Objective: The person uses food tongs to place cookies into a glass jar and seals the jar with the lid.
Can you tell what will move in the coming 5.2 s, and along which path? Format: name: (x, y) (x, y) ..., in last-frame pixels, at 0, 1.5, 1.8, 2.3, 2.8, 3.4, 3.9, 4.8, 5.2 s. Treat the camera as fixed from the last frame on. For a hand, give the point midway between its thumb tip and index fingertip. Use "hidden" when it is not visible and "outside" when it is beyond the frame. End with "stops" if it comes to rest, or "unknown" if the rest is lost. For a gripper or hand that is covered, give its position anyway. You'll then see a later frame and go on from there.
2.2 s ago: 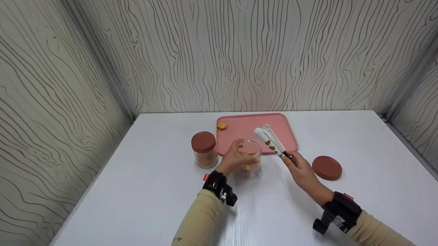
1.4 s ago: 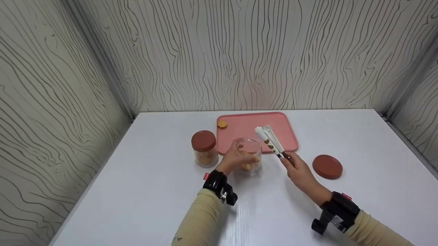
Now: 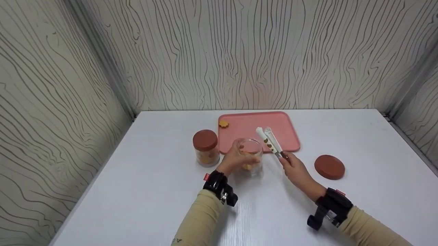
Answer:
white patterned food tongs: (271, 143) (268, 147) (268, 146) (262, 137) (257, 135) (255, 135) (251, 135) (250, 133) (247, 132)
left hand: (257, 154) (252, 152) (251, 151) stops
right hand: (284, 163) (280, 165) (280, 164) (275, 153) (270, 151) (268, 150) (265, 148) (263, 145) (260, 143)

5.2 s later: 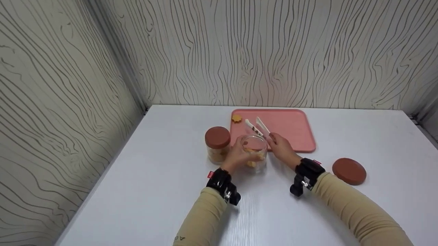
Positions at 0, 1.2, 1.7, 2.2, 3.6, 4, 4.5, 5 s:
white patterned food tongs: (261, 130) (251, 129) (248, 126) hidden (271, 130) (278, 131) (282, 135) (288, 136)
yellow flower-shaped cookie: (237, 118) (237, 118) (237, 118) hidden (256, 122) (263, 122) (266, 126) (272, 126)
right hand: (274, 142) (264, 141) (262, 137) unknown

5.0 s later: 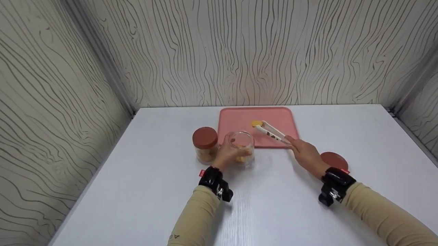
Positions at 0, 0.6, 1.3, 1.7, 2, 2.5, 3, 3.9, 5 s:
white patterned food tongs: (274, 133) (276, 135) (271, 140) (268, 143) (267, 145) (263, 147) (265, 143) (271, 142) (280, 143)
yellow flower-shaped cookie: (257, 124) (258, 124) (251, 129) (248, 131) (245, 133) (240, 136) hidden hidden hidden
right hand: (293, 147) (297, 151) (295, 156) (292, 159) (289, 160) (285, 162) (287, 160) (290, 162) (296, 163)

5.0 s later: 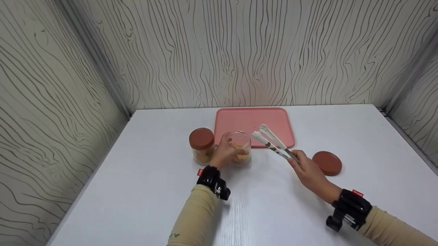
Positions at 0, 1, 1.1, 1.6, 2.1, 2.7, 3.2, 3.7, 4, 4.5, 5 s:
white patterned food tongs: (275, 143) (276, 144) (276, 144) (277, 144) (279, 144) (279, 144) (281, 145) (282, 144) stops
right hand: (292, 163) (293, 164) (293, 164) (295, 164) (297, 164) (297, 165) (297, 165) (298, 166) stops

